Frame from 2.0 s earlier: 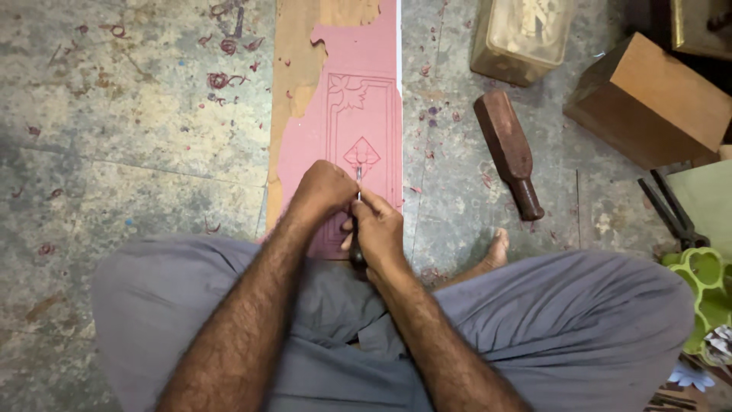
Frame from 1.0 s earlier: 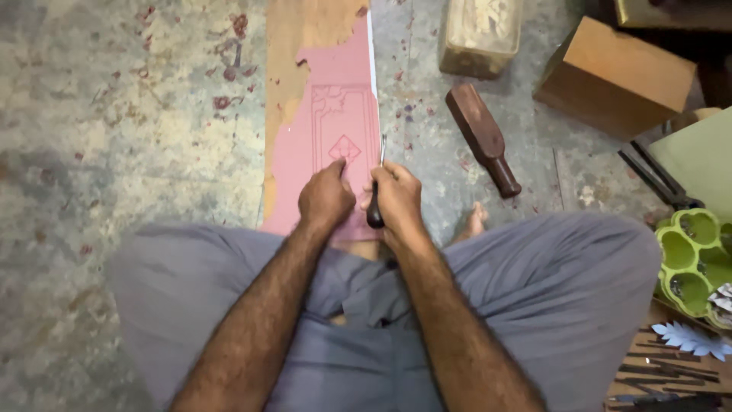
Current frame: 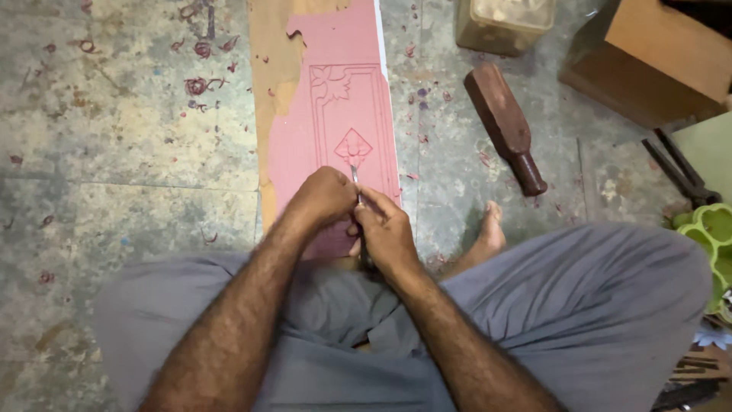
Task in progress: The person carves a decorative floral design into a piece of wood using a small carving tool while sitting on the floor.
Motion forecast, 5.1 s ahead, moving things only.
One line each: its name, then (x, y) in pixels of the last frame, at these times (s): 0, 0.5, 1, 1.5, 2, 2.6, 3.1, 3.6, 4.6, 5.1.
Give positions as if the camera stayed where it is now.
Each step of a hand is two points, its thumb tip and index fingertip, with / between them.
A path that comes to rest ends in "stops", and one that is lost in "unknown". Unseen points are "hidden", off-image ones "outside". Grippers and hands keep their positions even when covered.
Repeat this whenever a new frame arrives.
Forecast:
small carving chisel with dark handle: (360, 215) (358, 221) (355, 218) (354, 209) (399, 202) (378, 218) (361, 237) (358, 238) (356, 236) (359, 232)
left hand: (350, 191)/(347, 206) (353, 192)/(345, 206) (350, 189)/(344, 204) (349, 180)/(347, 198) (356, 186)/(357, 170) (352, 183)/(350, 172) (353, 195)/(349, 205) (355, 205)/(350, 214) (356, 202)/(351, 213) (355, 195)/(350, 205)
right hand: (358, 209)/(353, 189) (354, 211)/(350, 193) (351, 208)/(349, 188) (351, 198)/(348, 179) (394, 181)/(388, 171) (372, 214)/(370, 205) (355, 234)/(363, 211) (351, 238)/(362, 208) (350, 231)/(355, 208) (354, 224)/(356, 200)

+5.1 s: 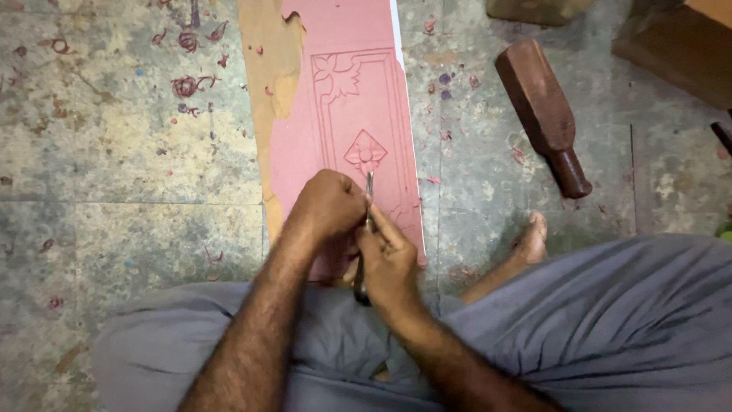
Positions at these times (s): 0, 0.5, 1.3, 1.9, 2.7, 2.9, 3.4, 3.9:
small carving chisel with dark handle: (367, 236) (366, 238) (365, 234) (375, 220) (375, 219) (376, 214) (376, 206) (395, 224)
left hand: (362, 194)/(357, 204) (361, 200)/(356, 213) (362, 195)/(358, 209) (361, 184)/(359, 194) (362, 183)/(362, 194) (364, 183)/(362, 196) (361, 175)/(363, 187) (351, 189)/(355, 172)
right hand: (361, 230)/(364, 199) (359, 235)/(365, 206) (359, 229)/(362, 197) (365, 217)/(362, 190) (366, 212)/(359, 193) (367, 208)/(359, 191) (366, 195)/(355, 189) (391, 216)/(391, 192)

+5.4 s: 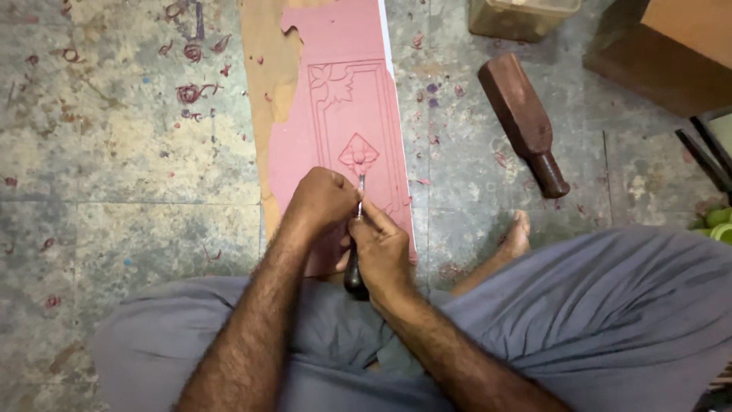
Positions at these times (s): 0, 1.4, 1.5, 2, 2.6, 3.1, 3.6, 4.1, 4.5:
small carving chisel with dark handle: (358, 233) (358, 227) (357, 227) (357, 226) (368, 209) (373, 201) (404, 197) (356, 218) (356, 218)
left hand: (353, 189)/(347, 205) (353, 183)/(352, 196) (354, 186)/(349, 200) (352, 188)/(353, 197) (354, 178)/(354, 186) (361, 172)/(360, 181) (351, 183)/(355, 160) (353, 179)/(349, 191) (349, 187)/(345, 203)
right hand: (352, 221)/(355, 191) (353, 215)/(356, 187) (351, 215)/(354, 187) (352, 212)/(354, 186) (364, 197)/(356, 177) (369, 189)/(358, 178) (400, 185)/(394, 168) (351, 206)/(354, 179) (352, 207)/(351, 183)

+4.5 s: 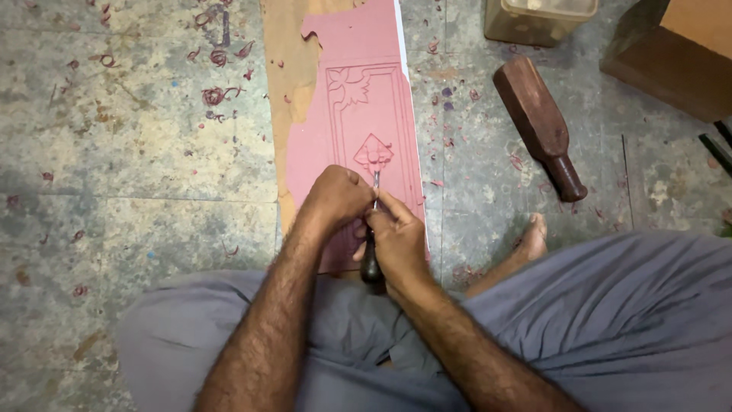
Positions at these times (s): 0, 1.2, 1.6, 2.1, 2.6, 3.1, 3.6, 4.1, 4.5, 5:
small carving chisel with dark handle: (374, 224) (415, 192) (415, 194) (370, 229) (361, 235) (362, 228) (367, 226) (377, 218) (381, 211) (389, 198)
left hand: (367, 194)/(363, 209) (374, 213)/(361, 160) (363, 183)/(364, 178) (352, 181)/(347, 186) (360, 194)/(357, 203) (363, 192)/(360, 198) (361, 188)/(361, 195) (366, 182)/(362, 187) (368, 178)/(366, 186) (368, 171)/(365, 174)
right hand: (370, 213)/(369, 190) (408, 177)/(402, 164) (408, 178)/(404, 168) (366, 217)/(368, 193) (357, 220)/(365, 195) (358, 213)/(366, 191) (365, 210)/(366, 185) (374, 206)/(367, 183) (375, 201)/(368, 180) (378, 186)/(367, 174)

